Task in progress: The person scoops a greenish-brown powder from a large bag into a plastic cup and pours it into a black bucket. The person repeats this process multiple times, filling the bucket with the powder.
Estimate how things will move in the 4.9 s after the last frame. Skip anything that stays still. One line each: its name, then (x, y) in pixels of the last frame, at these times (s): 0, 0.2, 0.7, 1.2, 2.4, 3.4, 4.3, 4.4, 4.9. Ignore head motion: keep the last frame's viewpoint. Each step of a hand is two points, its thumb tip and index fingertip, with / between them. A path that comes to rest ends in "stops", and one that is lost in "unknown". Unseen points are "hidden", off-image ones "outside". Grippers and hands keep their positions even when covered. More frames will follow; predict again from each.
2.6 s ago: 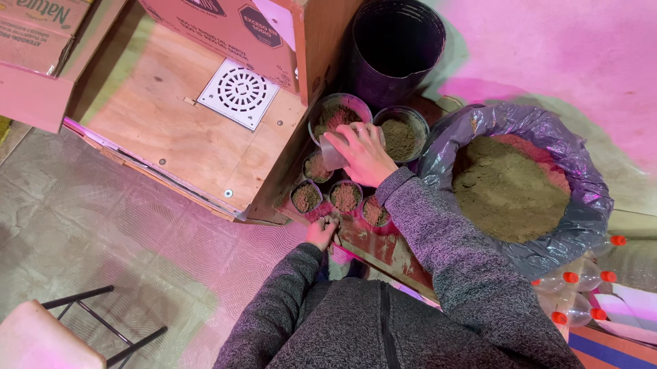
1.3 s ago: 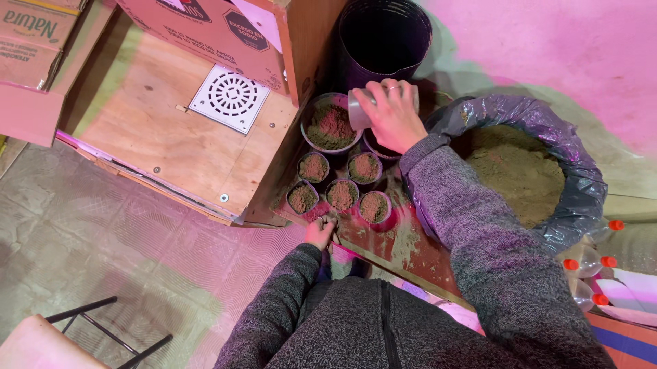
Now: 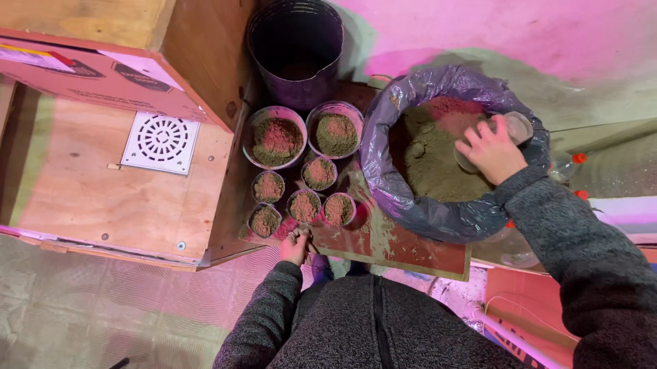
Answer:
translucent plastic cup: (497, 139) (485, 139) (445, 175) (426, 176) (370, 95) (370, 94) (361, 92) (362, 90) (377, 89)
right hand: (474, 149)/(461, 142) (459, 151)/(452, 150) (450, 187)/(430, 172) (420, 195)/(413, 155) (381, 121)/(368, 71) (378, 120)/(355, 78) (372, 113)/(341, 82) (371, 105)/(340, 82) (385, 110)/(357, 71)

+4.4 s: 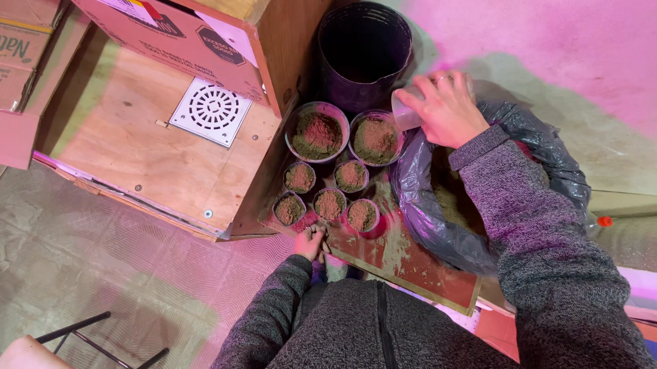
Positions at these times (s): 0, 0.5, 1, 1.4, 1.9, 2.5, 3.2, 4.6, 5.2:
translucent plastic cup: (419, 106) (436, 107) (527, 185) (468, 212) (457, 181) (468, 134) (349, 96) (462, 221) (466, 182)
right hand: (423, 122)/(400, 93) (438, 129)/(422, 86) (505, 195)/(492, 187) (475, 231)/(453, 203) (458, 202)/(463, 162) (452, 158)/(479, 106) (330, 103)/(321, 102) (468, 237)/(447, 208) (458, 201)/(481, 160)

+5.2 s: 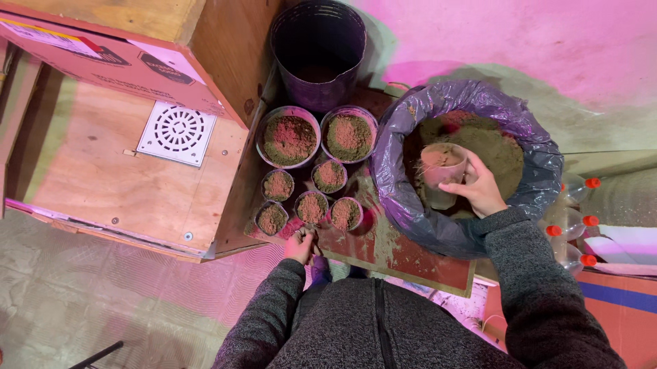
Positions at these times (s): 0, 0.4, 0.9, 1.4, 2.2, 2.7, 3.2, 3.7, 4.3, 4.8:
translucent plastic cup: (445, 168) (450, 139) (365, 8) (348, 2) (483, 167) (446, 163) (420, 170) (426, 157) (449, 145) (466, 140)
right hand: (439, 189)/(456, 144) (439, 157)/(470, 112) (369, 39)/outside (346, 10)/(314, 3) (485, 190)/(475, 147) (454, 179)/(437, 150) (416, 191)/(413, 151) (420, 182)/(430, 139) (440, 173)/(464, 127) (451, 163)/(481, 117)

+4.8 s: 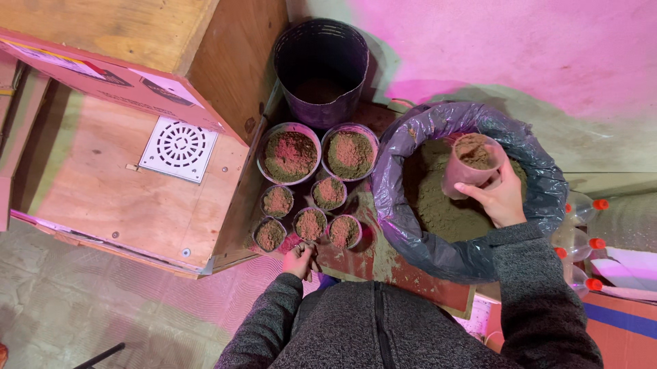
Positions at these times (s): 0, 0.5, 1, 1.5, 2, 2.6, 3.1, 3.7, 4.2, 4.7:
translucent plastic cup: (471, 165) (465, 124) (368, 40) (357, 27) (460, 116) (474, 174) (427, 174) (418, 174) (454, 162) (437, 100)
right hand: (455, 187)/(488, 142) (444, 154)/(483, 97) (386, 51)/(356, 19) (347, 36)/(324, 35) (454, 147)/(466, 89) (475, 192)/(465, 161) (425, 195)/(432, 156) (413, 193)/(425, 162) (437, 180)/(474, 144) (418, 126)/(454, 71)

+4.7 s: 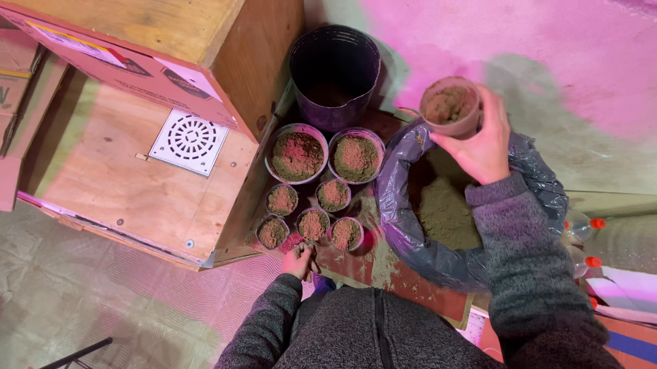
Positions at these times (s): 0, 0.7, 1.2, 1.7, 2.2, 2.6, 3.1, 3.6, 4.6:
translucent plastic cup: (452, 109) (378, 42) (394, 33) (491, 185) (448, 220) (429, 216) (425, 215) (422, 198) (463, 180)
right hand: (432, 133)/(471, 82) (386, 51)/(352, 40) (413, 47)/(359, 20) (497, 198)/(465, 172) (454, 235)/(441, 205) (426, 237)/(422, 199) (425, 238)/(417, 199) (414, 224)/(419, 183) (446, 195)/(486, 160)

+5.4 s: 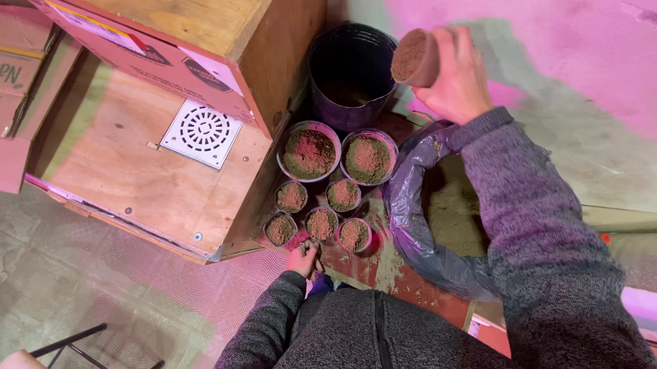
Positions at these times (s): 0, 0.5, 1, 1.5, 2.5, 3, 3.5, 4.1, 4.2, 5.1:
translucent plastic cup: (421, 58) (390, 36) (492, 147) (490, 187) (439, 186) (485, 178) (429, 46) (419, 13) (441, 23) (453, 208)
right hand: (411, 91)/(432, 35) (389, 46)/(354, 41) (483, 175)/(512, 127) (479, 197)/(496, 166) (424, 205)/(446, 166) (463, 199)/(505, 154) (422, 77)/(438, 19) (421, 21)/(378, 9) (453, 44)/(408, 8) (447, 225)/(442, 187)

